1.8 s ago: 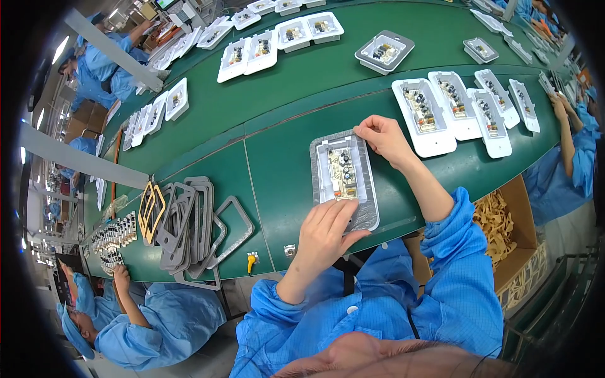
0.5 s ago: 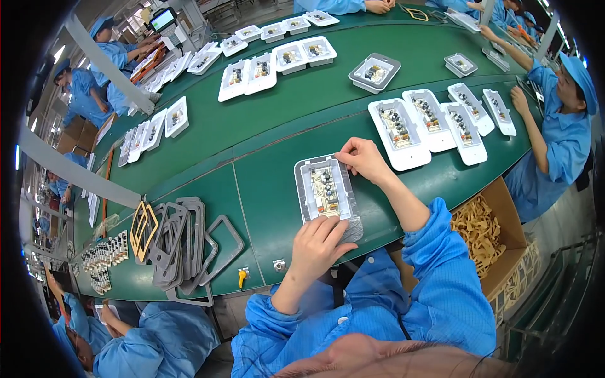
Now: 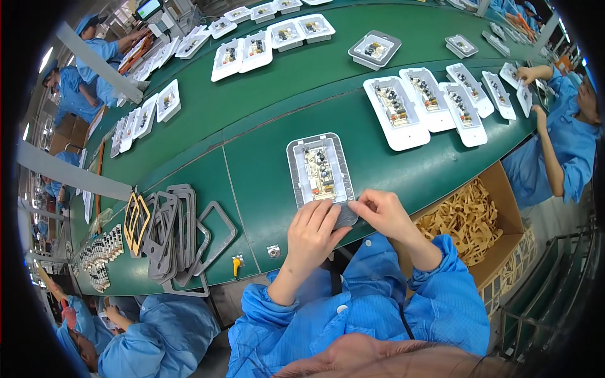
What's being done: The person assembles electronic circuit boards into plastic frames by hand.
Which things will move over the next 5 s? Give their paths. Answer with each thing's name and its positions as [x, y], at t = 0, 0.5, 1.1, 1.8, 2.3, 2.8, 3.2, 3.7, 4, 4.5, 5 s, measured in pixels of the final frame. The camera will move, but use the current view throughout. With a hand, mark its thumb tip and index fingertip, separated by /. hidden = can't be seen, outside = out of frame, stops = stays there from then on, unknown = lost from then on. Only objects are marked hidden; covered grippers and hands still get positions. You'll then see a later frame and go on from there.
white plastic housing with circuit board: [320, 178] [323, 180] [342, 91] [380, 34] stops
white plastic housing with circuit board: [227, 60] [227, 60] [227, 60] [218, 59] [254, 125] [281, 164] [295, 174] [305, 171] stops
white plastic housing with circuit board: [255, 51] [255, 51] [255, 51] [274, 41] [311, 97] [316, 111] [324, 111] stops
gray foam gasket: [320, 180] [323, 182] [341, 93] [380, 34] stops
gray foam gasket: [159, 227] [159, 227] [159, 227] [159, 227] [159, 227] [165, 222] [145, 220] [254, 193] [286, 191] [280, 186] [275, 189]
left hand: [345, 228]/[336, 207] [342, 223]/[330, 190] [315, 213]/[302, 180] [306, 251]/[298, 231] [205, 271]/[191, 259] [167, 258]/[167, 234] [160, 243]/[154, 230] [286, 250]/[270, 222] [300, 248]/[291, 234] [289, 244]/[285, 239] [288, 245]/[284, 242]
right hand: [352, 204]/[361, 207] [349, 153]/[355, 140] [375, 60]/[370, 64] [272, 56]/[259, 48] [335, 129]/[313, 112] [339, 173]/[326, 160] [347, 193]/[326, 174] [290, 253]/[286, 240] [300, 250]/[302, 238] [298, 255]/[296, 238] [290, 257]/[288, 238]

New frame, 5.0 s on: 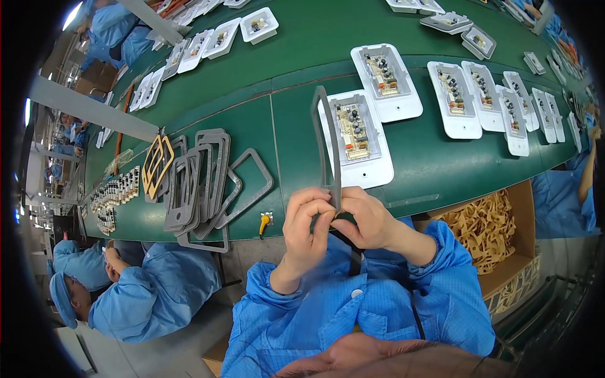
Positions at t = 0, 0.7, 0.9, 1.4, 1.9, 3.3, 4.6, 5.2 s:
gray foam gasket: [328, 148] [332, 145] [334, 149] [331, 144] [334, 144] [294, 140] [299, 147] [296, 146]
left hand: [331, 211]/[328, 207] [329, 208]/[326, 206] [328, 208]/[325, 204] [329, 212]/[323, 203] [325, 214]/[323, 206] [309, 204]/[307, 203] [323, 212]/[322, 207] [320, 208]/[317, 205]
right hand: [330, 223]/[334, 203] [338, 213]/[332, 202] [338, 212]/[331, 204] [338, 212]/[328, 201] [335, 212]/[330, 202] [319, 217]/[320, 205] [325, 223]/[329, 205] [325, 214]/[326, 205]

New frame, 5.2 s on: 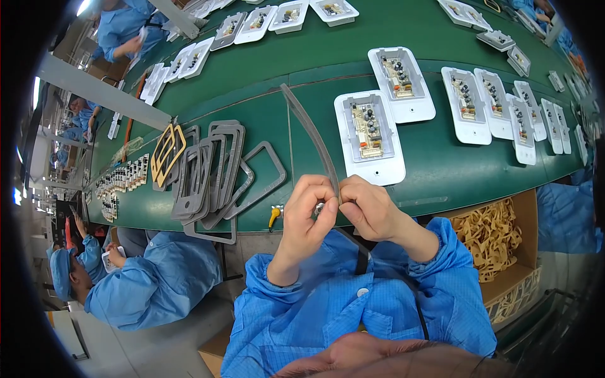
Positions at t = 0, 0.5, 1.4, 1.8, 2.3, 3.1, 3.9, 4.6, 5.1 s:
white plastic housing with circuit board: [369, 136] [369, 136] [369, 136] [369, 136] [370, 140] [364, 153] [364, 151] stops
gray foam gasket: [314, 140] [317, 140] [354, 192] [340, 167] [319, 139] [367, 123] [374, 131] [381, 136] [378, 130]
left hand: [333, 202]/[331, 199] [332, 203]/[330, 198] [284, 191]/[317, 193] [257, 180]/[305, 175] [278, 246]/[283, 186] [376, 221]/[366, 186] [381, 212]/[369, 180] [383, 210]/[370, 180] [387, 207]/[374, 177]
right hand: [339, 208]/[341, 199] [342, 204]/[341, 199] [395, 228]/[394, 225] [520, 243]/[522, 247] [383, 192]/[375, 170] [380, 107]/[382, 111] stops

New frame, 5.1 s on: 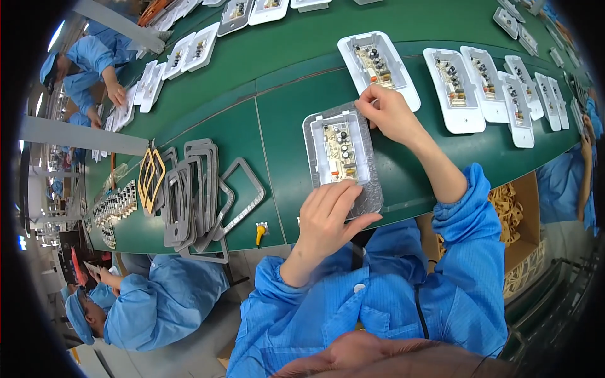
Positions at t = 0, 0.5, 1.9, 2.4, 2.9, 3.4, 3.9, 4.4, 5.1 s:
white plastic housing with circuit board: [341, 160] [343, 164] [341, 171] [344, 172] [410, 52] [479, 18] stops
gray foam gasket: [342, 160] [344, 167] [342, 177] [343, 177] [408, 53] [479, 18] stops
gray foam gasket: hidden hidden [176, 207] [176, 207] [176, 207] [173, 203] [146, 181] [323, 156] [308, 172]
left hand: [373, 217]/[356, 189] [378, 225]/[364, 198] [365, 222]/[357, 204] [313, 140]/[296, 115] [229, 214]/[201, 191] [197, 232]/[183, 208] [174, 216]/[156, 191] [318, 211]/[317, 196] [322, 218]/[320, 211]
right hand: [356, 104]/[362, 107] [356, 113]/[363, 114] [373, 194]/[384, 196] [356, 109]/[359, 111] [468, 61]/[461, 61] [373, 106]/[368, 101] [303, 198]/[296, 188] [324, 215]/[325, 202] [329, 219]/[331, 214]

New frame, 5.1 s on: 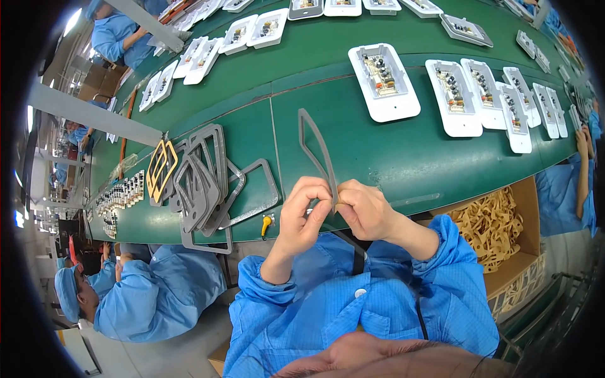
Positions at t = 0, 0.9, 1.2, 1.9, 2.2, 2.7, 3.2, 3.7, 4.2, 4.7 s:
white plastic housing with circuit board: [384, 81] [384, 81] [380, 81] [359, 147] stops
gray foam gasket: [319, 159] [341, 168] [286, 153] [325, 148] [345, 150] [353, 146] [360, 147] [359, 148] [356, 141] [360, 148]
left hand: [329, 205]/[328, 199] [270, 173]/[304, 164] [240, 211]/[265, 170] [354, 218]/[337, 181] [366, 213]/[358, 181] [376, 209]/[368, 177] [381, 203]/[370, 173] [382, 204]/[371, 174] [384, 201]/[372, 172] [386, 202]/[373, 174]
right hand: [335, 206]/[338, 200] [531, 223]/[539, 216] [408, 132]/[404, 102] [378, 181]/[377, 162] [373, 100]/[374, 99] [370, 98]/[372, 105] [369, 97]/[375, 102] [368, 99]/[374, 104] [364, 90]/[368, 95] [365, 97]/[372, 100]

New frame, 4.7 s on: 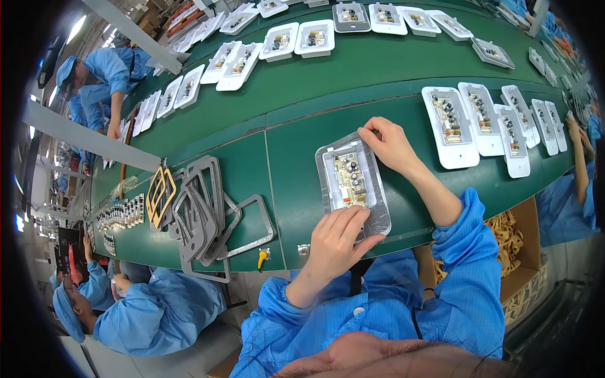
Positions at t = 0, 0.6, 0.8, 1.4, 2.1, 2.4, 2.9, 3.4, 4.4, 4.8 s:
white plastic housing with circuit board: [353, 185] [352, 187] [353, 186] [352, 190] [351, 187] [352, 186] [354, 184] [437, 65] [464, 46] [464, 46]
white plastic housing with circuit board: [388, 18] [388, 18] [388, 18] [388, 18] [388, 18] [388, 18] [388, 18] [388, 18] [362, 35] [294, 177]
gray foam gasket: [353, 185] [353, 188] [353, 188] [353, 191] [352, 189] [353, 188] [354, 186] [435, 65] [464, 46] [464, 46]
left hand: [378, 238]/[364, 212] [381, 238]/[369, 214] [380, 237]/[368, 213] [378, 240]/[369, 218] [378, 240]/[369, 219] [375, 240]/[370, 220] [369, 237]/[387, 217] [343, 244]/[341, 212] [315, 238]/[312, 225] [251, 262]/[242, 250]
right hand: [359, 131]/[367, 133] [361, 134]/[369, 139] [361, 134]/[370, 139] [370, 141]/[381, 147] [384, 214]/[390, 219] [383, 216]/[397, 219] [358, 134]/[359, 146] [475, 48]/[470, 57] [393, 65]/[397, 55] [358, 213]/[347, 179]

